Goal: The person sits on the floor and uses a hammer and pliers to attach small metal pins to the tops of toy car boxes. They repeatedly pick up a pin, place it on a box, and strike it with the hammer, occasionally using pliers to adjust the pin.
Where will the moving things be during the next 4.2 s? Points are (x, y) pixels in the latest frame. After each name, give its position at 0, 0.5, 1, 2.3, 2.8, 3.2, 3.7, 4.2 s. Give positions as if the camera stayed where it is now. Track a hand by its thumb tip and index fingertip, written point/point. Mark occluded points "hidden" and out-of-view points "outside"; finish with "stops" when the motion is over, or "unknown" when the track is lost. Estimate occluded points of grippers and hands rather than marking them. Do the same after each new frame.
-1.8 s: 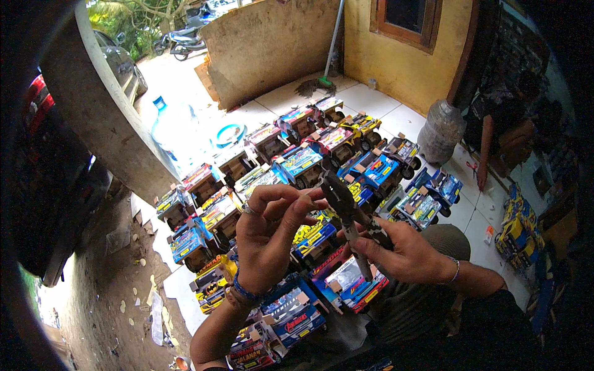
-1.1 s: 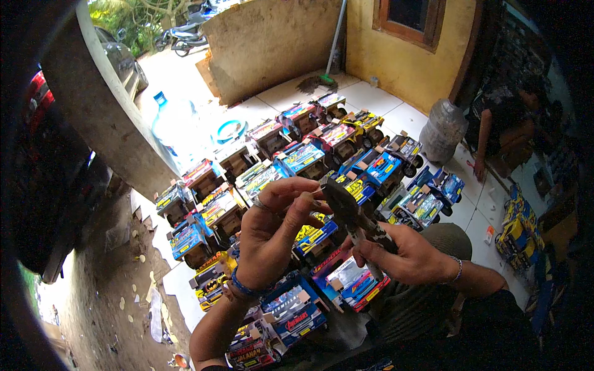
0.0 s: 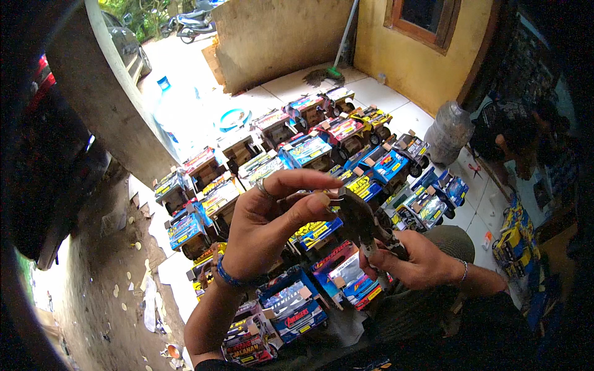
metal pliers with white handles: (368, 230) (372, 227) (371, 220) (455, 295) (445, 295) (445, 295) (445, 295) hidden
hammer with red-tipped wooden handle: hidden hidden hidden hidden hidden hidden (454, 266) (484, 200)
small tab with metal pin: (335, 195) (341, 194) (341, 188) hidden hidden hidden hidden (330, 85)
left hand: (320, 199)/(326, 178) (329, 202)/(331, 199) (328, 190)/(332, 190) (294, 209)/(296, 200) (298, 221)/(294, 207) (297, 223)/(298, 209) (304, 150)/(297, 143) (328, 82)/(326, 84)
right hand: (370, 257)/(364, 263) (372, 254)/(372, 261) (371, 245)/(373, 251) (446, 302)/(462, 293) (441, 279)/(446, 282) (443, 279)/(445, 281) (451, 272)/(455, 269) (486, 193)/(482, 191)

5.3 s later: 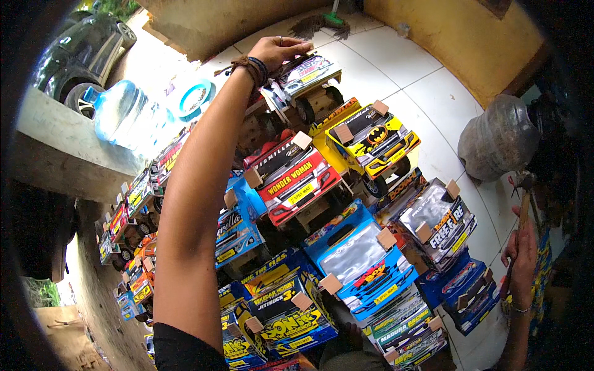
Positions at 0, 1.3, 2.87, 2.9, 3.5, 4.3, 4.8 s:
hammer with red-tipped wooden handle: (522, 227) (346, 36) (560, 194) (559, 199) (529, 311) outside (456, 369)
left hand: (310, 47)/(307, 48) (317, 46)/(311, 48) (316, 49)/(309, 47) (314, 45)/(307, 43) (126, 218)/(131, 191) (134, 329)/(136, 311) (151, 328)/(150, 304)
right hand: (523, 226)/(517, 209) (366, 61)/(337, 37) (560, 207)/(563, 168) (560, 218)/(564, 183) (545, 282)/(543, 270) (465, 360)/(469, 353) (421, 351)/(431, 343)

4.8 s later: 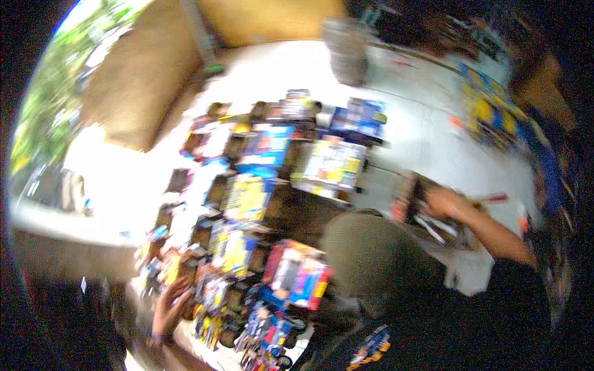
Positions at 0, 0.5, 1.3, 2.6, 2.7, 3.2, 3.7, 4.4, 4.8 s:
hammer with red-tipped wooden handle: (475, 203) (463, 202) (470, 194) (463, 194) (468, 194) (513, 209) (501, 246) (483, 246) (491, 243)
left hand: (187, 294)/(183, 278) (191, 292)/(186, 274) (193, 284)/(193, 271) (183, 288)/(184, 275) (183, 288)/(183, 276) (181, 283)/(181, 269) (181, 278)/(181, 262) stops
right hand: (425, 214)/(430, 203) (417, 225)/(431, 218) (424, 212)/(439, 211) (428, 205)/(430, 203) (429, 203)/(430, 201) (469, 189)/(470, 188) (472, 223)/(473, 223) (460, 232)/(461, 231) (464, 234)/(466, 229)

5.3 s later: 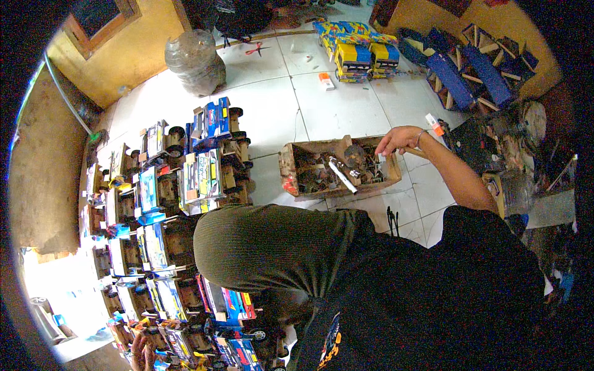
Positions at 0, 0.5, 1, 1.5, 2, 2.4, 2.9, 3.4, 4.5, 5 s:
hammer with red-tipped wooden handle: (418, 153) (419, 148) (207, 239) (157, 214) (123, 194) (130, 190) (108, 292) (124, 294) (117, 277) (117, 276)
small square tab with metal pin: (381, 157) (374, 139) (196, 266) (149, 321) (118, 320) (114, 325) (112, 325) hidden (117, 307) (101, 296)
left hand: (147, 349)/(140, 336) (147, 344)/(137, 329) (159, 319)/(151, 280) (148, 331)/(134, 295) (116, 331)/(112, 314) (112, 334)/(109, 315) (113, 336)/(108, 314) (119, 328)/(114, 307) (114, 317)/(114, 302) (113, 315)/(114, 302)
right hand: (384, 158)/(378, 155) (378, 139)/(369, 136) (198, 251)/(180, 255) (146, 322)/(136, 325) (37, 154)/(41, 145) (86, 174)/(87, 163) (129, 321)/(111, 299) (135, 305)/(116, 296) (131, 289)/(117, 280) (128, 287)/(117, 277)

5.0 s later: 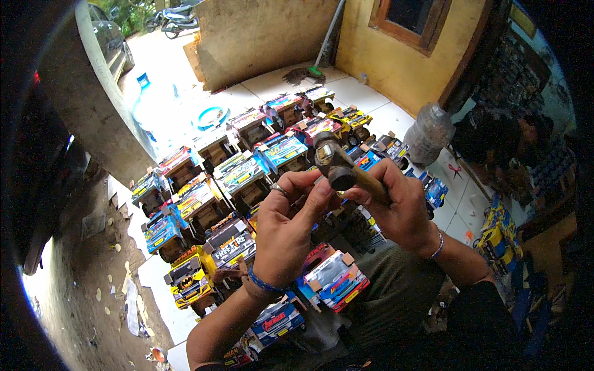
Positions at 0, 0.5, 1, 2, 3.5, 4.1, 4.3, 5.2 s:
hammer with red-tipped wooden handle: (367, 182) (374, 155) (385, 149) (307, 113) (263, 107) (264, 112) (259, 106) (261, 102)
small square tab with metal pin: (276, 147) (247, 126) (228, 120) (232, 123) stops
left hand: (321, 183)/(322, 178) (241, 126)/(241, 122) (226, 117)/(221, 118) (231, 119)/(228, 122) stops
right hand: (356, 195)/(365, 182) (362, 172)/(366, 160) (375, 159)/(378, 152) (300, 115)/(299, 116) (270, 113)/(253, 99) (271, 117)/(252, 103) (268, 115)/(250, 99) (272, 115)/(255, 97)

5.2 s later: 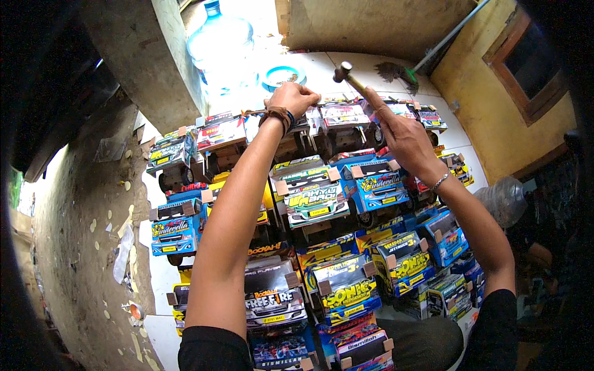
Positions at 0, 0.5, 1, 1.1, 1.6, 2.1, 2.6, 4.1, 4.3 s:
hammer with red-tipped wooden handle: (374, 102) (470, 94) (529, 331) outside outside hidden outside outside outside
left hand: (319, 96)/(311, 99) (315, 92)/(312, 90) (239, 72)/(244, 68) (129, 88)/(147, 78) unknown
right hand: (379, 125)/(371, 93) (456, 104)/(459, 82) (511, 218)/(518, 202) (486, 269)/(511, 231) outside/(312, 365) (452, 336)/(494, 293) outside outside/(425, 361) (422, 370)/(425, 361)

